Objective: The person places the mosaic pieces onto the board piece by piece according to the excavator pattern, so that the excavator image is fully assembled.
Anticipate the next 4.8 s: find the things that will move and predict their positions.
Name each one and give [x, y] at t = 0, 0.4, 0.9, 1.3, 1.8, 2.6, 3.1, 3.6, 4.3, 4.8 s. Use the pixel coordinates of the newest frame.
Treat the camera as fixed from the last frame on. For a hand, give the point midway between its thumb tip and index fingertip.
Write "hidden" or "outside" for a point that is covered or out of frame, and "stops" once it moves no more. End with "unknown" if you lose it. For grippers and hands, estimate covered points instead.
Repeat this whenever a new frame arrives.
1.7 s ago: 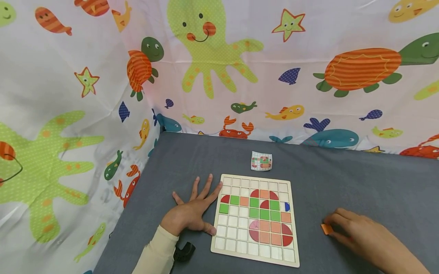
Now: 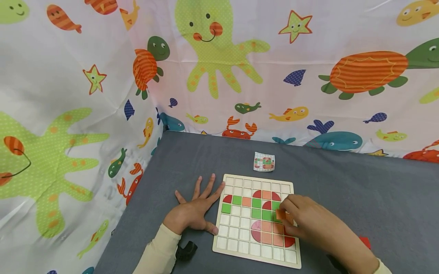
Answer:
orange square mosaic tile: [281, 215] [255, 216] [234, 216] [228, 217] stops
right hand: [280, 217] [256, 216] [238, 215] [234, 216] [229, 216] [225, 215] [231, 204] [240, 201] [283, 203] [339, 216]

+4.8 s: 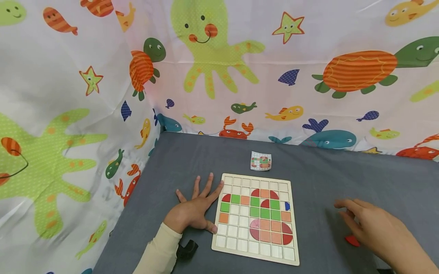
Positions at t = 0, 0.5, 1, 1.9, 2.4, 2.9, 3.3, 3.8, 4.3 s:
red quarter-circle mosaic tile: [352, 241] [352, 241] [350, 239] [346, 241] [339, 240] [317, 228] [281, 217] [242, 223] [227, 226]
right hand: [335, 212] [350, 240] [350, 242] [345, 245] [336, 243] [313, 233] [280, 221] [245, 223] [231, 226]

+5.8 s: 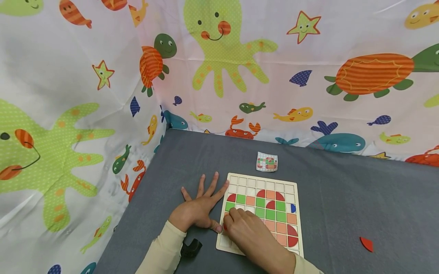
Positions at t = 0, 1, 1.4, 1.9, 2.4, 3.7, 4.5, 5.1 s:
red quarter-circle mosaic tile: [367, 244] [367, 244] [367, 244] [367, 244] [365, 242] [335, 227] [270, 221] [241, 229]
right hand: [229, 224] [265, 214] [317, 217] [367, 230] [369, 248] [329, 228] [269, 222] [243, 229]

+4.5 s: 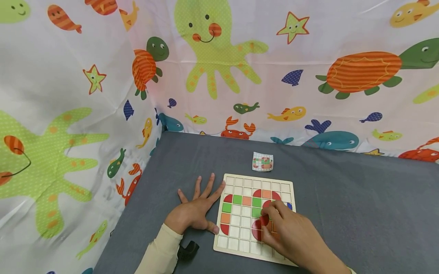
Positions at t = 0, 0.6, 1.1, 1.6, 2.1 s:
red quarter-circle mosaic tile: [265, 220] [237, 229] [233, 229] stops
right hand: [265, 221] [239, 229] [236, 229] stops

